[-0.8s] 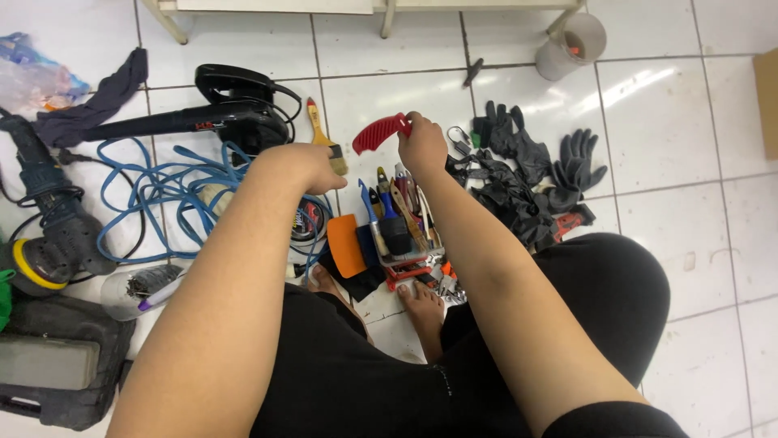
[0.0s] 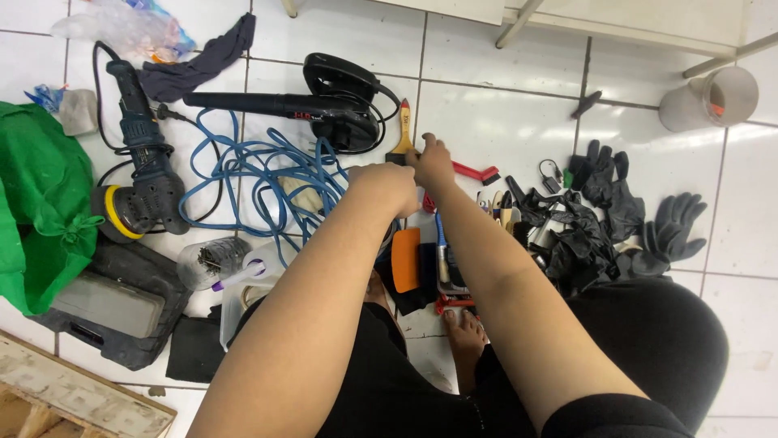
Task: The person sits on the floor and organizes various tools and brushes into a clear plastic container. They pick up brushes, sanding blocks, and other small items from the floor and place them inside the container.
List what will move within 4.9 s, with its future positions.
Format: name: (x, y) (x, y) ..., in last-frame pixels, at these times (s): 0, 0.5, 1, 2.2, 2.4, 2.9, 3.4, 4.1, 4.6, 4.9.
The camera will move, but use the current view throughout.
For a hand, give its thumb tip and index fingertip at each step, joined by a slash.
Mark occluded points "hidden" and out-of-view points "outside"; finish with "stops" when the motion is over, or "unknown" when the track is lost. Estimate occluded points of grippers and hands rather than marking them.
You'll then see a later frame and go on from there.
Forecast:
red ribbed angled brush: (457, 169) (457, 169) (457, 169) (457, 169) (457, 169) (457, 169) (449, 168) (463, 145) (505, 215) (497, 246)
wide paintbrush with yellow wooden handle: (404, 140) (411, 141) (471, 173) (490, 252) (491, 245) (493, 252) stops
left hand: (401, 197)/(406, 185) (401, 203)/(410, 189) (443, 219)/(424, 182) (475, 267)/(463, 223) (470, 263)/(460, 221) (431, 240)/(420, 203) (407, 214)/(410, 184) (422, 221)/(412, 188) (447, 251)/(433, 207) (459, 285)/(446, 236)
right hand: (413, 152)/(424, 139) (420, 165)/(422, 158) (471, 181)/(482, 173) (474, 259)/(487, 242) (471, 246)/(479, 235) (443, 191)/(445, 179) (432, 197)/(431, 174) (437, 152)/(453, 131) (490, 199)/(514, 190) (483, 231)/(503, 222)

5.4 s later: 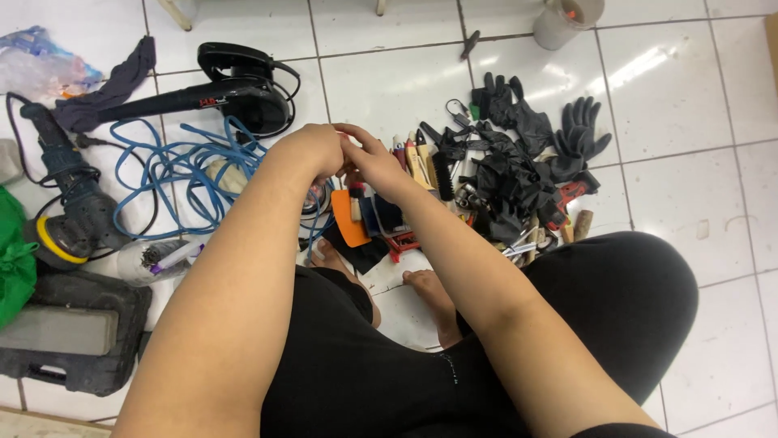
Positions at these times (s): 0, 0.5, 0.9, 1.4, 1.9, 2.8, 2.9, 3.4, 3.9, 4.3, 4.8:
red ribbed angled brush: (353, 174) (304, 165) (299, 168) (342, 166) (368, 163) (359, 164) (359, 163) (364, 159) (405, 153) (403, 175) (401, 175)
narrow blue-handled brush: (355, 204) (352, 180) (353, 180) (385, 179) (382, 185) (371, 194) (371, 194) (375, 196) (379, 205) stops
left hand: (331, 173)/(327, 153) (295, 178)/(294, 171) (286, 176)/(287, 171) (323, 164)/(324, 163) (346, 154)/(349, 157) (332, 157)/(332, 157) (335, 156)/(332, 158) (346, 162)/(338, 160) (393, 151)/(387, 134) (385, 155)/(371, 133) (383, 157)/(372, 135)
right hand: (338, 132)/(334, 128) (338, 203)/(340, 189) (351, 199)/(351, 189) (389, 189)/(391, 184) (386, 204)/(389, 196) (379, 220)/(372, 191) (380, 222)/(373, 194) (373, 196)/(376, 188) (410, 159)/(406, 162) (413, 185)/(419, 180) (414, 185)/(423, 179)

